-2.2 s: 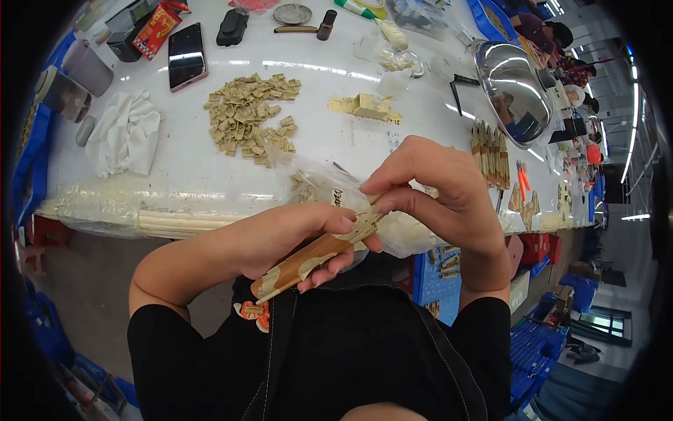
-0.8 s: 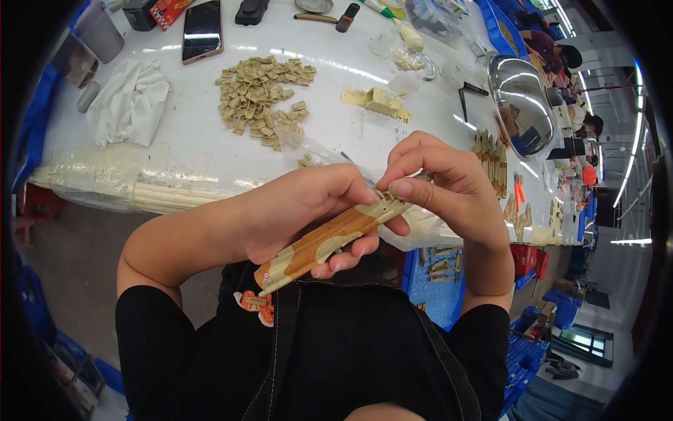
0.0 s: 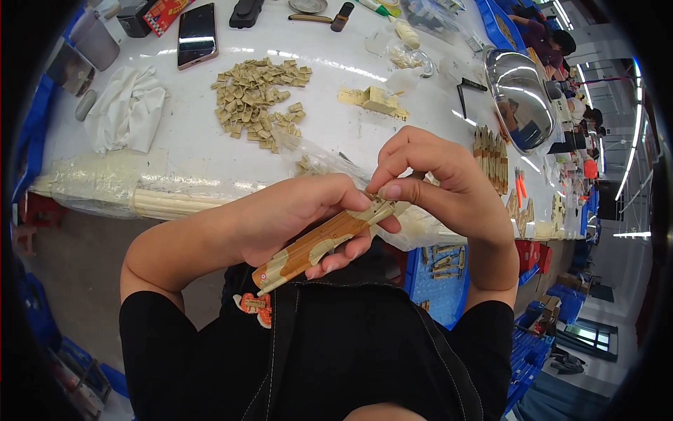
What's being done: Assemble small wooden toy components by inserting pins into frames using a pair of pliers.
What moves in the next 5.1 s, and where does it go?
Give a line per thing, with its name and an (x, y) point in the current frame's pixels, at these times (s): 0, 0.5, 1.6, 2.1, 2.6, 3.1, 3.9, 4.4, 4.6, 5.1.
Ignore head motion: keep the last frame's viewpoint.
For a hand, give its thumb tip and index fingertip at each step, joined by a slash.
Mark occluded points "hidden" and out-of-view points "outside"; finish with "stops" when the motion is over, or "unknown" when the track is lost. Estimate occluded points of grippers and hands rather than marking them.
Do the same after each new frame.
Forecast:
tan and orange camouflage toy fuselage: (328, 239) (241, 172) (247, 193) (243, 199) (216, 218) (194, 224) (162, 233) (142, 154) (205, 48) outside
clear plastic bag: (328, 168) (328, 168) (311, 212) (297, 203) (301, 193) (305, 173) (156, 110) outside outside outside
left hand: (360, 198)/(390, 232) (246, 175)/(280, 163) (259, 190)/(267, 157) (251, 194)/(260, 178) (217, 205)/(244, 214) (225, 170)/(236, 169) (149, 186)/(172, 176) (144, 93)/(164, 79) (210, 1)/outside outside
right hand: (385, 196)/(380, 194) (476, 170)/(473, 167) (284, 209)/(282, 184) (272, 203)/(268, 183) (271, 200)/(271, 194) (286, 182)/(294, 171) (464, 152)/(456, 157) (477, 159)/(459, 157) (478, 169)/(471, 162) (472, 171)/(461, 176)

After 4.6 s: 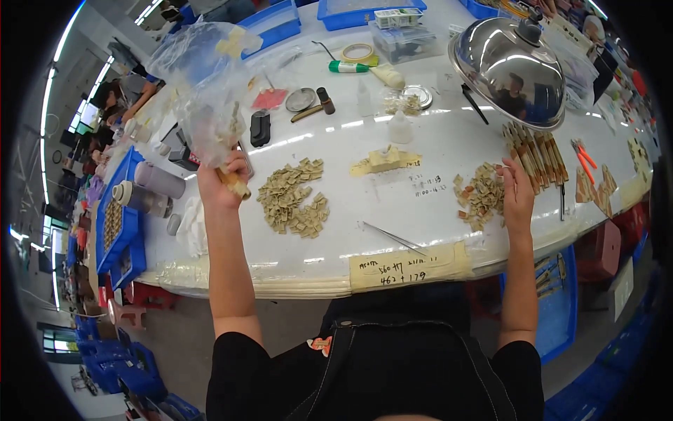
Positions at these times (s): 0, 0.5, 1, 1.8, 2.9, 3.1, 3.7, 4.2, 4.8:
tan and orange camouflage toy fuselage: (231, 180) (289, 71) (283, 79) (256, 357) (278, 241) (260, 247) (253, 249) (354, 226) (351, 240)
clear plastic bag: (205, 89) (297, 16) (349, 45) (349, 45) (349, 45) (349, 45) (349, 45) (349, 45) hidden
left hand: (215, 149)/(225, 137) (288, 61)/(286, 60) (289, 62)/(292, 59) (243, 345)/(241, 341) (279, 230)/(283, 216) (258, 233)/(261, 219) (239, 234)/(252, 222) (362, 203)/(381, 219) (359, 217)/(381, 235)
right hand: (510, 171)/(503, 166) (505, 177)/(499, 187) (513, 169)/(501, 172) (514, 164)/(503, 153) (313, 202)/(309, 189) (315, 190)/(308, 182) (322, 206)/(329, 203) (396, 164)/(393, 151) (385, 200)/(376, 196)

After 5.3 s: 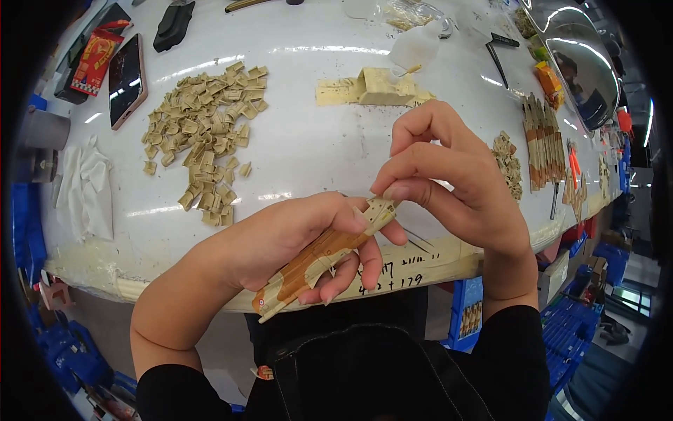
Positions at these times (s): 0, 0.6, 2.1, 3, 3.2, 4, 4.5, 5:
tan and orange camouflage toy fuselage: (328, 250) (326, 257) (322, 267) (381, 204) (366, 208) (360, 204) (361, 204) (349, 223)
needle applicator with yellowish handle: (410, 72) (410, 72) (410, 72) (410, 72) (405, 72) (407, 179) (420, 181) (431, 70)
left hand: (357, 212)/(393, 241) (359, 220)/(388, 250) (357, 234)/(383, 254) (365, 225)/(376, 236) (369, 229)/(359, 217) (356, 223)/(355, 203) (353, 224)/(353, 202) (349, 198)/(369, 230)
right hand: (393, 192)/(385, 188) (382, 205)/(374, 206) (388, 209)/(385, 208) (427, 71)/(425, 53) (421, 70)/(421, 55) (444, 171)/(445, 163) (467, 158)/(459, 157) (451, 67)/(453, 59)

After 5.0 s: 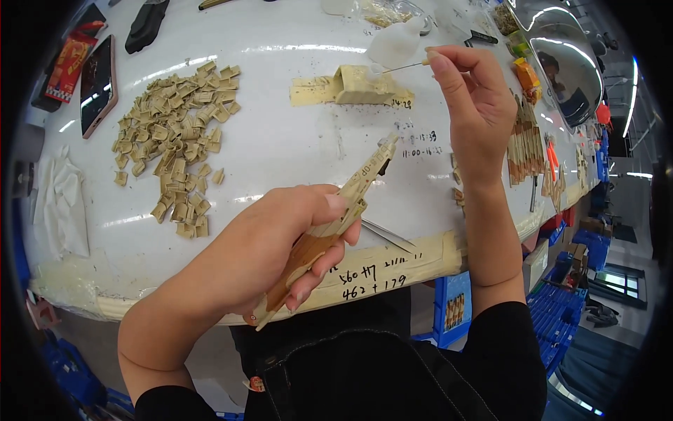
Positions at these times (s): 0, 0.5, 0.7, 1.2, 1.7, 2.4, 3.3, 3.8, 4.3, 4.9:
tan and orange camouflage toy fuselage: (328, 229) (312, 238) (312, 237) (312, 240) (222, 149) (151, 103) (275, 194) (320, 211) (322, 250) (328, 249)
needle applicator with yellowish handle: (412, 65) (425, 156) (403, 180) (400, 180) (416, 60) hidden (391, 65) stops
small curved tan panel: hidden hidden hidden hidden hidden hidden (416, 138) (428, 130) (346, 212) (345, 218)
left hand: (327, 203)/(349, 235) (321, 185)/(356, 236) (323, 186)/(358, 237) (317, 183)/(361, 239) (222, 81)/(262, 119) (145, 25)/(167, 37) (277, 144)/(329, 175) (330, 209)/(365, 197) (333, 225)/(367, 237) (320, 219)/(373, 239)
right hand: (433, 63)/(435, 55) (468, 129)/(460, 124) (438, 162)/(434, 159) (444, 165)/(435, 158) (437, 60)/(438, 48) (217, 211)/(206, 212) (436, 127)/(412, 109) (441, 135)/(422, 71) (362, 208)/(356, 200) (365, 221)/(361, 217)

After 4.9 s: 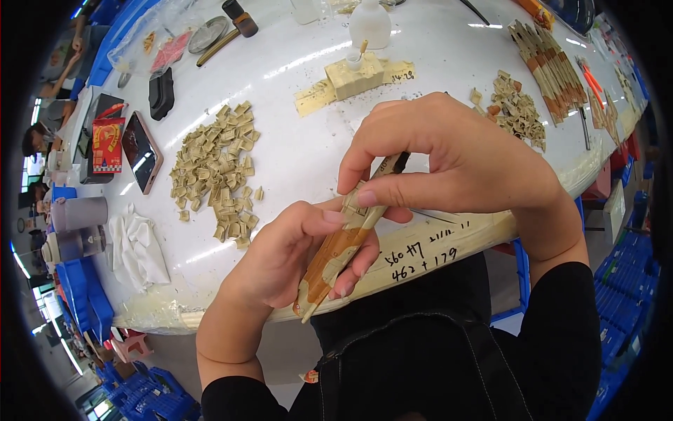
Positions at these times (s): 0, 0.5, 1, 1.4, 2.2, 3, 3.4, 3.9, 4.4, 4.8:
left hand: (333, 209)/(397, 217) (332, 210)/(391, 222) (338, 207)/(383, 233) (337, 208)/(380, 234) (329, 196)/(382, 205) (335, 202)/(382, 215) (335, 196)/(379, 214) (334, 197)/(385, 222) (323, 194)/(380, 218) (327, 193)/(380, 218)
right hand: (375, 202)/(369, 198) (374, 202)/(372, 195) (376, 204)/(373, 195) (379, 204)/(373, 197) (379, 200)/(364, 197) (378, 199)/(366, 198) (374, 194)/(366, 194) (373, 195)/(368, 194) (364, 200)/(361, 196) (361, 201)/(359, 198)

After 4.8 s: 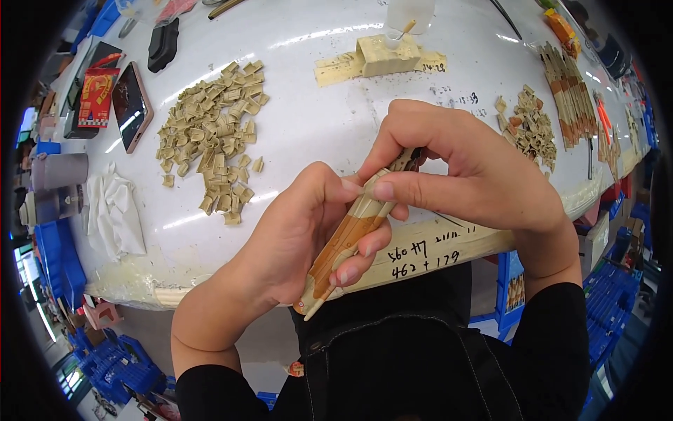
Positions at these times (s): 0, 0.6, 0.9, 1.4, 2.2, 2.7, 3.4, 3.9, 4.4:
tan and orange camouflage toy fuselage: (352, 229) (354, 238) (357, 237) (352, 237) (366, 221) (378, 174) (386, 171) (382, 172) (369, 178)
needle applicator with yellowish handle: (407, 28) (407, 28) (407, 28) (407, 28) (407, 28) (396, 36) (390, 208) (382, 213) (416, 27)
small curved tan panel: (370, 195) (377, 196) (378, 200) (379, 193) (386, 198) hidden hidden hidden hidden
left hand: (344, 175)/(398, 211) (348, 177)/(404, 212) (347, 180)/(403, 219) (339, 183)/(399, 223) (349, 211)/(405, 225) (341, 220)/(353, 154) (345, 222)/(351, 165) (343, 221)/(348, 164) (351, 217)/(340, 189)
right hand: (382, 190)/(380, 187) (385, 196)/(379, 187) (398, 206)/(384, 181) (404, 214)/(390, 177) (441, 109)/(412, 61) (407, 36)/(405, 27) (397, 230)/(431, 207) (385, 238)/(420, 213) (436, 18)/(434, 11)

